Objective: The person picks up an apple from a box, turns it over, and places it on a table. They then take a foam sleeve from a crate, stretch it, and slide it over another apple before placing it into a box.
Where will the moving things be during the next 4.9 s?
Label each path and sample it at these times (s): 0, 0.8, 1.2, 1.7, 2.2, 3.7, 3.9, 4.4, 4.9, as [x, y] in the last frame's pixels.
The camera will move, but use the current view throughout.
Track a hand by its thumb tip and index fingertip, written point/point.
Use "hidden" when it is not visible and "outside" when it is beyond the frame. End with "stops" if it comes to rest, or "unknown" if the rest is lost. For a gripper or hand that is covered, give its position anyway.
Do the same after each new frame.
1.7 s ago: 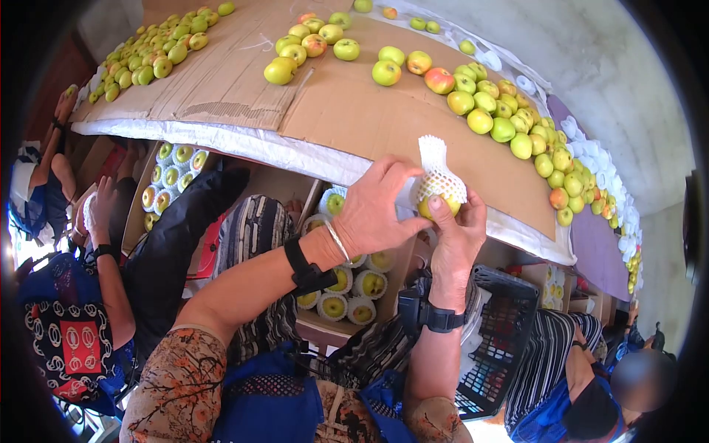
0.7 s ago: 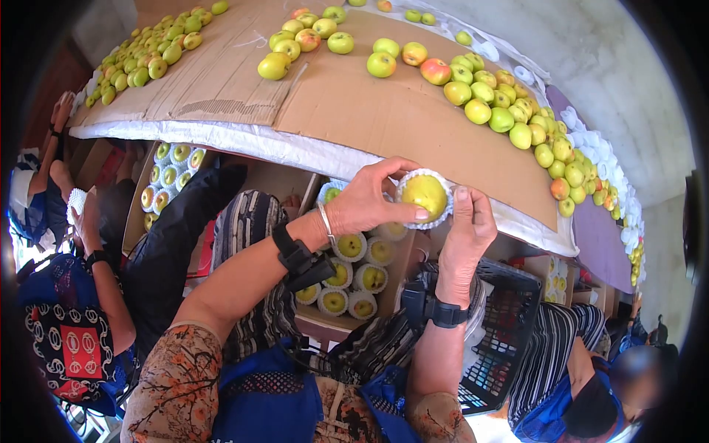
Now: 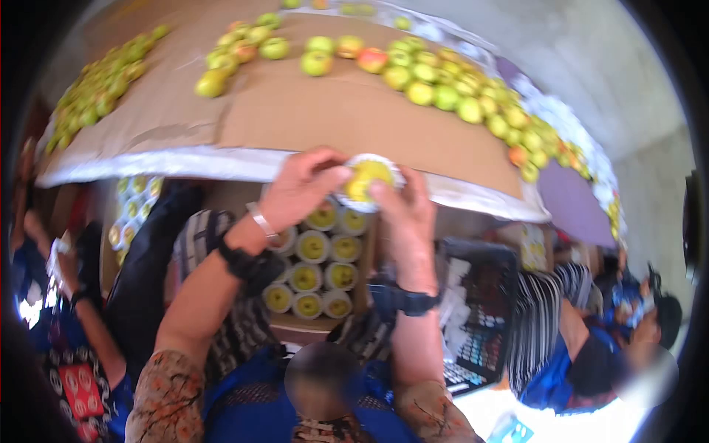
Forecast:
yellow-red apple: [369, 181] [357, 194] [353, 197] [368, 185] [343, 190] [348, 176] [335, 171] [334, 172] [330, 166]
white foam net sleeve: [369, 168] [367, 182] [360, 185] [362, 176] [333, 182] [345, 156] [333, 153] [336, 155] [341, 155]
left hand: [350, 173]/[351, 169] [341, 166]/[349, 162] [334, 163]/[341, 160] [327, 160]/[319, 196] [313, 151]/[337, 155] [299, 133]/[354, 143] [309, 133]/[344, 137] [311, 138]/[342, 143] [305, 127]/[346, 142]
right hand: [375, 184]/[388, 168] [350, 209]/[376, 183] [350, 213]/[372, 179] [368, 196]/[396, 165] [345, 208]/[370, 167] [342, 196]/[383, 154] [339, 197]/[380, 156] [337, 201]/[358, 184] [321, 204]/[335, 198]

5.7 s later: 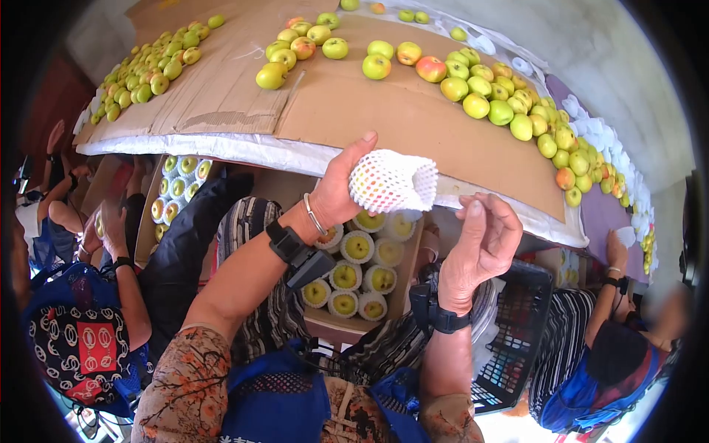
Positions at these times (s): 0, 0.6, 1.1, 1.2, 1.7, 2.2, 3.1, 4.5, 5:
yellow-red apple: [378, 182] [380, 195] [382, 199] [384, 199] [391, 194] [394, 185] [417, 189] [404, 204] [403, 207]
white foam net sleeve: [393, 182] [394, 198] [386, 202] [386, 204] [378, 190] [377, 186] [415, 179] [402, 191] [395, 209]
left hand: [367, 132]/[402, 154] [384, 150]/[400, 171] [396, 166]/[392, 183] [397, 168]/[391, 184] [384, 153]/[402, 172] [369, 147]/[399, 158] [396, 164]/[397, 158] [404, 185]/[412, 182] [404, 183]/[409, 193]
right hand: [477, 206]/[490, 199] [415, 223]/[427, 196] [389, 229]/[411, 188] [385, 228]/[409, 187] [377, 217]/[418, 170] [362, 218]/[429, 172] [424, 194]/[424, 182] [387, 218]/[430, 182] [388, 219]/[427, 187]

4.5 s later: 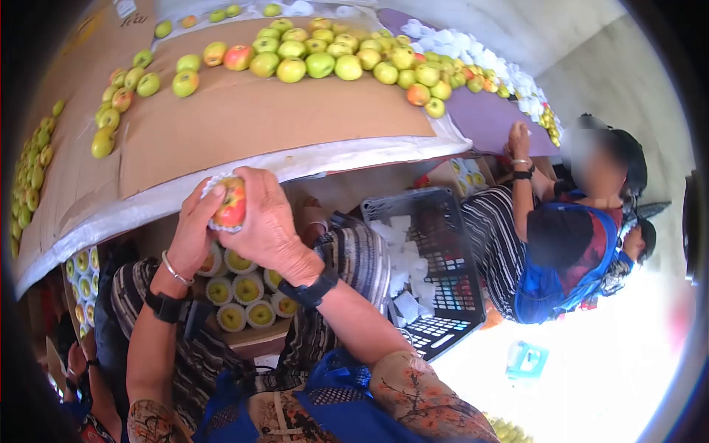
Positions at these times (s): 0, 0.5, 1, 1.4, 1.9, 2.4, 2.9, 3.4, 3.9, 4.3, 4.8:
yellow-red apple: [228, 204] [230, 207] [210, 245] [213, 313] [235, 321] [244, 315] [245, 306] [243, 306] [239, 306] stops
white foam net sleeve: [220, 194] [224, 213] [207, 239] [210, 312] [232, 318] [241, 311] [242, 303] [241, 303] [238, 303] stops
left hand: [217, 188]/[230, 179] [217, 186]/[232, 191] [222, 255]/[228, 229] [229, 325]/[233, 299] [250, 333]/[254, 314] [259, 322]/[264, 306] [258, 312]/[263, 299] [253, 310]/[257, 297] [251, 312]/[257, 298] [255, 321]/[259, 303] [252, 319]/[256, 302]
right hand: [221, 226]/[240, 171] [224, 225]/[243, 176] [220, 297]/[228, 217] [224, 351]/[214, 287] [243, 359]/[239, 291] [252, 352]/[244, 286] [247, 338]/[249, 286] [248, 342]/[244, 281] [248, 337]/[244, 285] [252, 346]/[243, 293] [250, 343]/[244, 302]

